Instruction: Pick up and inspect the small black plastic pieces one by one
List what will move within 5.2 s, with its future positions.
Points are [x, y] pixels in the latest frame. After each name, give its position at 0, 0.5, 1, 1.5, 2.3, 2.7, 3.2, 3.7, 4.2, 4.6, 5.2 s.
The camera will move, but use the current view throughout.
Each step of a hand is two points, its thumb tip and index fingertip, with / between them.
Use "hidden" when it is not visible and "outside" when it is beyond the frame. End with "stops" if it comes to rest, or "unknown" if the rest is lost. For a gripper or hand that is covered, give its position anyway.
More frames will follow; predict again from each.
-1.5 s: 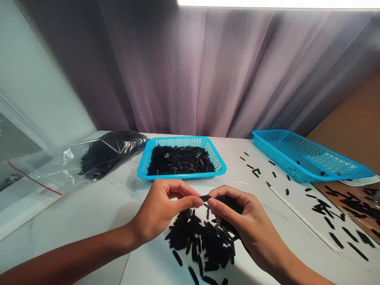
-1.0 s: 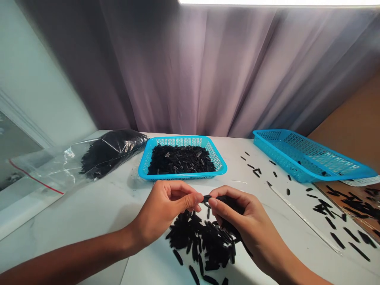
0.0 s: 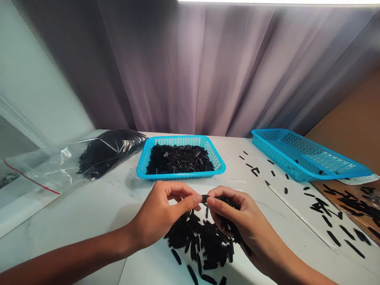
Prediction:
handful of black plastic pieces: [229, 216] [228, 213] [230, 215] [230, 214] [229, 214] [240, 222] [235, 215] [231, 209] [232, 217] [232, 216] [230, 213]
small black plastic piece: [205, 199] [205, 198] [203, 196] [203, 195] [202, 196] [205, 204] [204, 209] [205, 197] stops
left hand: [203, 195]/[203, 207] [202, 195]/[204, 208] [197, 187]/[200, 209] [200, 194]/[200, 209] [199, 194]/[200, 206] [202, 188]/[206, 215] [207, 202]/[205, 211] [202, 193]/[201, 199] [202, 192]/[202, 205] [202, 193]/[202, 206] [203, 203]/[202, 209]
right hand: [204, 197]/[208, 206] [206, 197]/[206, 205] [208, 193]/[206, 204] [207, 194]/[207, 205] [205, 196]/[203, 198] [216, 208]/[208, 205] [227, 228]/[213, 223] [205, 202]/[205, 203] [207, 194]/[206, 205] stops

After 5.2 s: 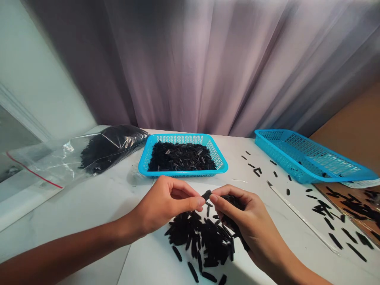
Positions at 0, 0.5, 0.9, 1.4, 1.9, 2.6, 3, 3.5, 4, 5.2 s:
handful of black plastic pieces: [233, 213] [225, 220] [223, 232] [223, 224] [226, 217] [229, 218] [233, 217] stops
left hand: [206, 201]/[204, 208] [169, 159]/[170, 155] [216, 249]/[217, 225] [199, 205]/[204, 207] [199, 200]/[201, 198] [199, 198]/[202, 196] [197, 193]/[200, 191] [199, 196]/[199, 196] [192, 203]/[204, 206] [190, 198]/[203, 203]
right hand: [211, 192]/[208, 204] [200, 197]/[201, 211] [201, 199]/[208, 220] [202, 193]/[204, 213] [205, 193]/[208, 211] [211, 189]/[213, 211] [214, 185]/[218, 207] [214, 187]/[214, 207] [212, 191]/[217, 214] [210, 195]/[214, 212]

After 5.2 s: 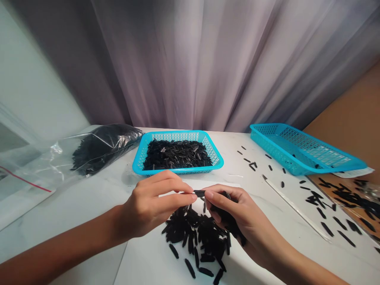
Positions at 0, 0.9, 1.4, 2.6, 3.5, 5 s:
handful of black plastic pieces: [227, 215] [226, 214] [229, 214] hidden [232, 214] [209, 206]
small black plastic piece: [199, 193] [199, 195] [201, 192] [198, 217] [199, 203] hidden
left hand: [184, 196]/[198, 200] [187, 198]/[200, 202] [195, 183]/[199, 186] [206, 202]/[187, 230] [191, 194]/[187, 217] [193, 195]/[195, 182]
right hand: [204, 191]/[209, 208] [204, 194]/[206, 208] [206, 189]/[208, 206] [224, 233]/[209, 214] [201, 208]/[203, 215] [192, 198]/[190, 204]

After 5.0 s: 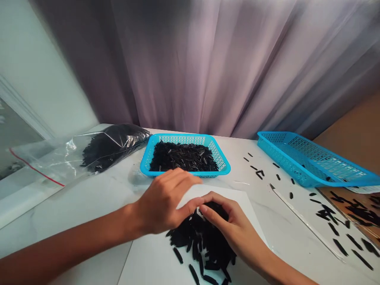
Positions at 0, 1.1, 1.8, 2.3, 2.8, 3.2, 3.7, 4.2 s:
handful of black plastic pieces: hidden hidden [233, 226] [228, 207] [217, 204] [218, 212] [231, 206] [228, 209]
left hand: [201, 199]/[203, 186] [225, 262]/[222, 213] [206, 208]/[204, 207] [211, 192]/[208, 192] [228, 204]/[236, 201] [223, 205]/[224, 203] [218, 196]/[216, 193] [210, 196]/[216, 191]
right hand: [200, 203]/[197, 209] [232, 219]/[219, 210] [227, 224]/[218, 212] [228, 189]/[221, 188] [211, 182]/[204, 177] [215, 184]/[206, 180] [225, 193]/[223, 182] [222, 192]/[215, 182]

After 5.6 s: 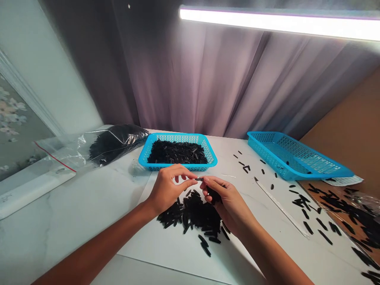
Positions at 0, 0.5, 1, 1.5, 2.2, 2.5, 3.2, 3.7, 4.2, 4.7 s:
blue plastic basket full of black pieces: [178, 152] [178, 152] [178, 152] [178, 152] [183, 163] stops
handful of black plastic pieces: [214, 193] [213, 194] [214, 194] [216, 193] [221, 190] [212, 198] [218, 194] stops
left hand: [199, 180]/[198, 180] [198, 179]/[197, 180] [198, 181]/[198, 181] [178, 168]/[179, 166] [204, 192]/[203, 177] [204, 196]/[206, 191] [199, 182]/[198, 180] [199, 179]/[198, 179] [198, 180]/[197, 178] [194, 175]/[193, 175]
right hand: [204, 177]/[200, 181] [203, 177]/[200, 184] [203, 177]/[199, 180] [206, 174]/[202, 180] [215, 167]/[204, 174] [203, 174]/[193, 188] [202, 177]/[201, 185] [205, 177]/[203, 182] [205, 176]/[205, 186] [205, 176]/[204, 187]

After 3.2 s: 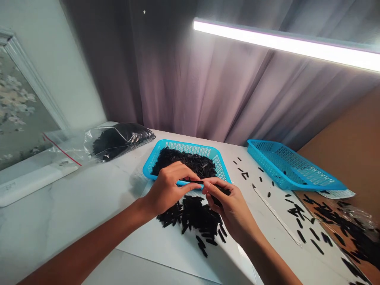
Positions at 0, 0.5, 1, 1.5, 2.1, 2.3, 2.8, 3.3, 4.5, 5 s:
handful of black plastic pieces: [218, 196] [220, 197] [219, 196] [218, 197] [212, 203] [210, 204] [208, 205] [215, 202] [218, 200] [218, 200]
left hand: [200, 184]/[200, 182] [200, 181]/[200, 181] [200, 182]/[199, 180] [196, 177]/[195, 177] [206, 196]/[206, 196] [203, 194]/[205, 196] [203, 190]/[209, 191] [199, 177]/[201, 176] stops
right hand: [204, 180]/[202, 187] [207, 179]/[204, 184] [207, 179]/[206, 188] [207, 179]/[205, 189] [207, 175]/[192, 184] [205, 177]/[190, 186] [203, 179]/[194, 190] [204, 179]/[202, 183] [207, 179]/[205, 181] [207, 178]/[205, 180]

